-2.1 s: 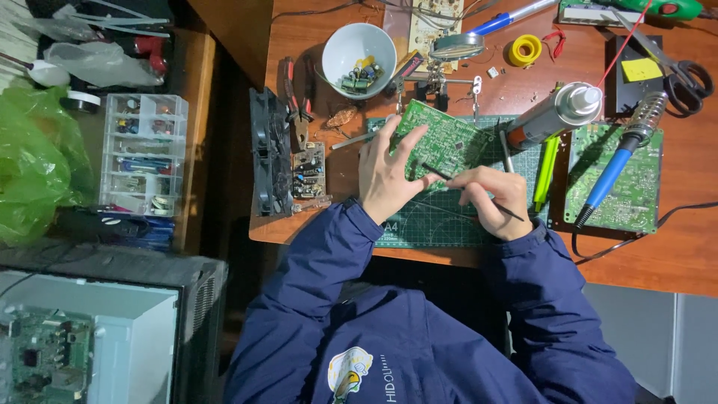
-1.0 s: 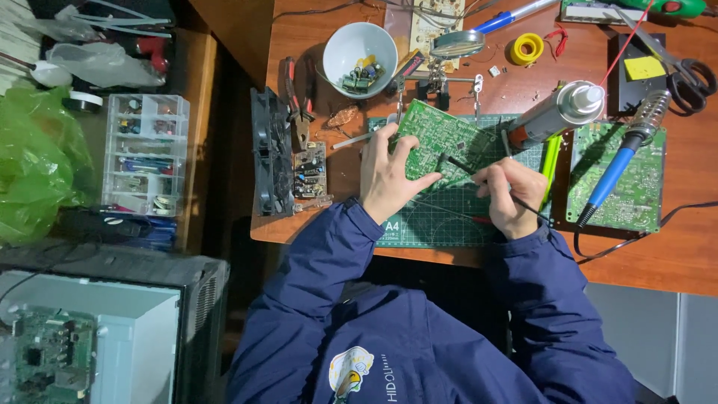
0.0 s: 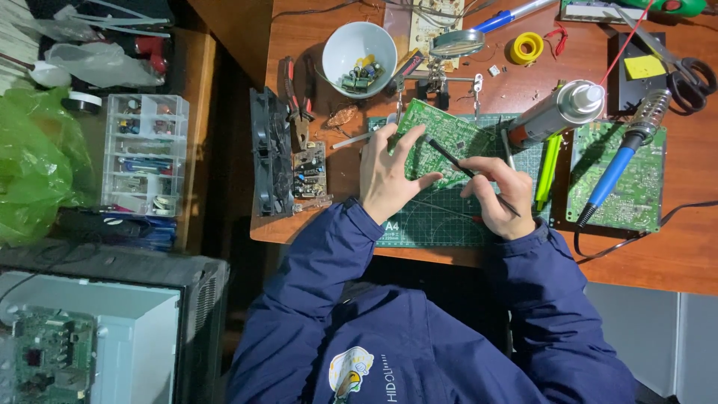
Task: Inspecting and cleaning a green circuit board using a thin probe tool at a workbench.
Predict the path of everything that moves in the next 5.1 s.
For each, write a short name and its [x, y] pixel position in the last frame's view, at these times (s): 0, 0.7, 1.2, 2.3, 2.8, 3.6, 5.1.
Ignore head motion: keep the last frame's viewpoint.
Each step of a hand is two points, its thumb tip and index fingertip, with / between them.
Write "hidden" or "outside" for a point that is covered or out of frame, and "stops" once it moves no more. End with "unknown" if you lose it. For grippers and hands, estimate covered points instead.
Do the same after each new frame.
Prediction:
thin black brush-like probe tool: [475, 177] [471, 176] [468, 174] [501, 188] [498, 184] [492, 183] [509, 189]
left hand: [443, 173]/[421, 126] [443, 175]/[422, 124] [442, 175]/[423, 125] [440, 172]/[429, 130] [437, 173]/[432, 136] [430, 171]/[436, 140] [426, 169]/[436, 141]
right hand: [477, 175]/[461, 159] [471, 173]/[456, 165] [463, 174]/[455, 166] [523, 174]/[486, 193] [517, 175]/[482, 187] [499, 169]/[477, 190] [520, 167]/[489, 189]

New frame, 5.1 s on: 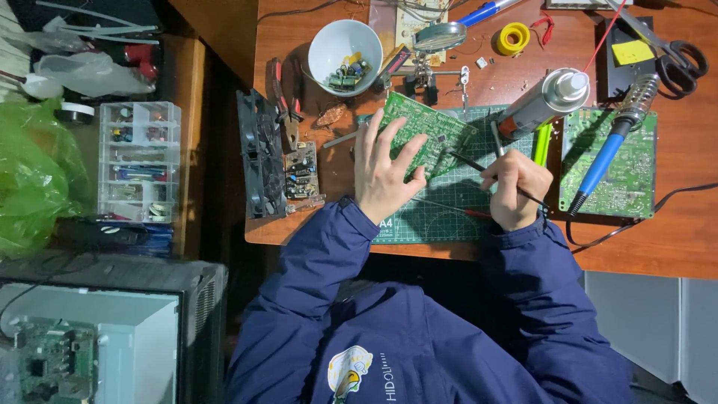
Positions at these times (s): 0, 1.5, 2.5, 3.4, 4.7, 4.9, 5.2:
right hand: [508, 159]/[480, 182] [527, 168]/[484, 182] [511, 163]/[480, 186] [500, 170]/[476, 188] [507, 166]/[477, 175] [537, 171]/[497, 183] [488, 168]/[472, 166]

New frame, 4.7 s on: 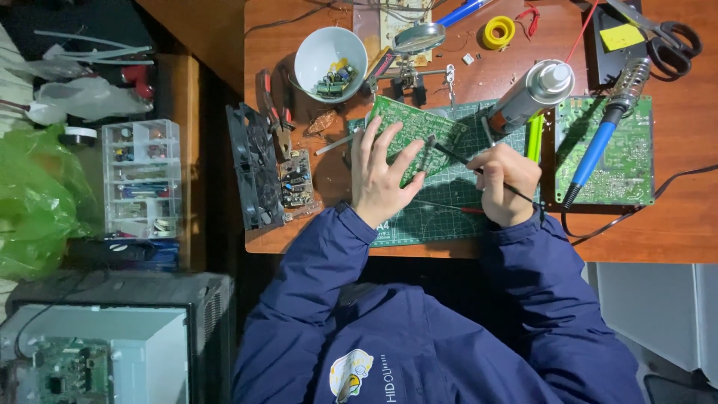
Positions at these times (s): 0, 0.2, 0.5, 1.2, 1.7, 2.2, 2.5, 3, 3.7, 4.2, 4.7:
thin black brush-like probe tool: [484, 174] [503, 180] [479, 172] [480, 173] [489, 177] [495, 176] [500, 177] [476, 189] [486, 172] [490, 177] [475, 177]
right hand: [494, 163]/[467, 173] [526, 165]/[489, 179] [475, 166]/[461, 165] [491, 163]/[465, 169] [507, 171]/[478, 180] [518, 166]/[484, 181] [519, 161]/[486, 180] [484, 175]/[466, 195] [503, 161]/[476, 175] [511, 171]/[478, 182] [495, 175]/[466, 182]

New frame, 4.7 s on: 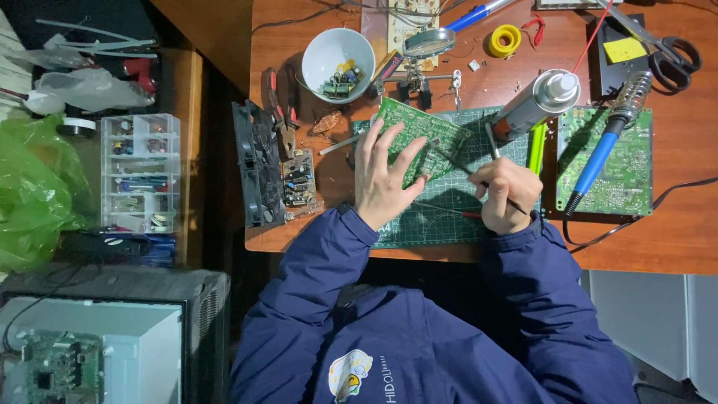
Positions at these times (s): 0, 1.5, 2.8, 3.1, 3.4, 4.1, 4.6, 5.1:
thin black brush-like probe tool: [480, 182] [478, 179] [492, 168] [487, 170] [489, 172] [495, 179] stops
right hand: [501, 180]/[470, 187] [487, 172]/[465, 180] [517, 157]/[484, 173] [488, 151]/[475, 164] [495, 151]/[475, 169] [493, 153]/[473, 172] [483, 162]/[470, 180] [493, 158]/[472, 182]

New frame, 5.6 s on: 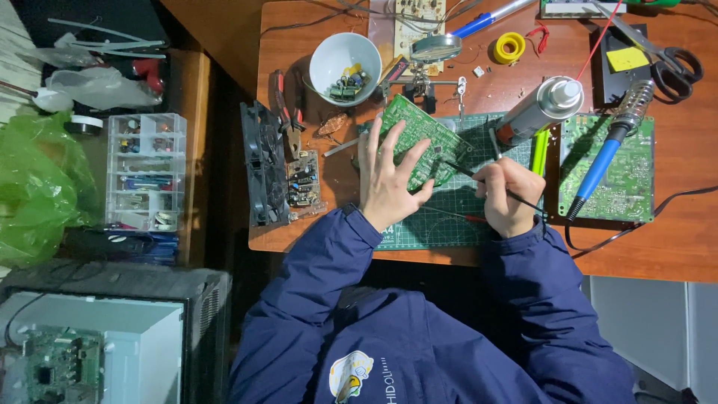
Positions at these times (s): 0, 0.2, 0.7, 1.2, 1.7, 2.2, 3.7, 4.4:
thin black brush-like probe tool: [491, 185] [495, 186] [498, 189] [493, 187] [506, 191] [505, 188] [512, 188] [497, 186]
left hand: [429, 178]/[428, 141] [429, 179]/[428, 143] [430, 177]/[436, 155] [429, 177]/[438, 155] [431, 176]/[438, 158] [433, 178]/[441, 168] [432, 178]/[447, 167] [427, 180]/[449, 172]
right hand: [493, 162]/[474, 183] [501, 160]/[477, 184] [514, 173]/[478, 189] [503, 175]/[471, 186] [520, 169]/[487, 194] [523, 167]/[486, 184] [526, 168]/[498, 182] [502, 174]/[473, 189]

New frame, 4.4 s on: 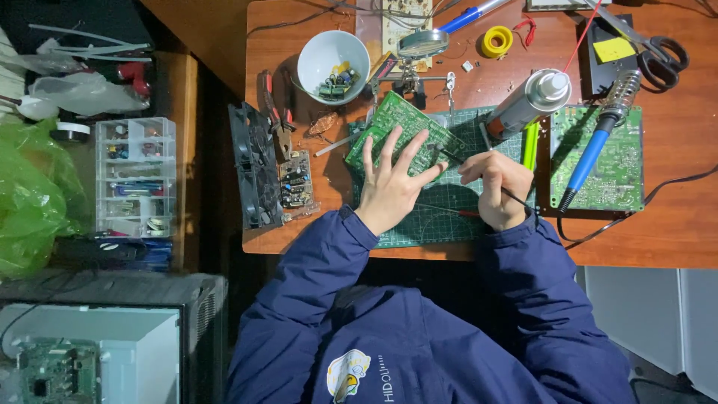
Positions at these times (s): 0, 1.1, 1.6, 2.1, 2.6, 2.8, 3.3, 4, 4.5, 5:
thin black brush-like probe tool: [488, 181] [507, 186] [497, 180] [495, 180] [490, 174] [488, 173] [487, 177] [489, 178] [484, 184] [481, 171]
left hand: [420, 177]/[441, 168] [426, 177]/[440, 150] [427, 181]/[434, 143] [424, 181]/[430, 151] [423, 181]/[424, 160] [422, 181]/[424, 160] [422, 181]/[424, 161] [422, 182]/[423, 163] stops
right hand: [492, 169]/[465, 185] [518, 172]/[480, 191] [516, 172]/[474, 184] [519, 170]/[471, 182] [516, 178]/[466, 179] [509, 168]/[468, 176] [499, 173]/[461, 177] [495, 166]/[464, 174] [487, 177]/[470, 175] [471, 157]/[460, 160]

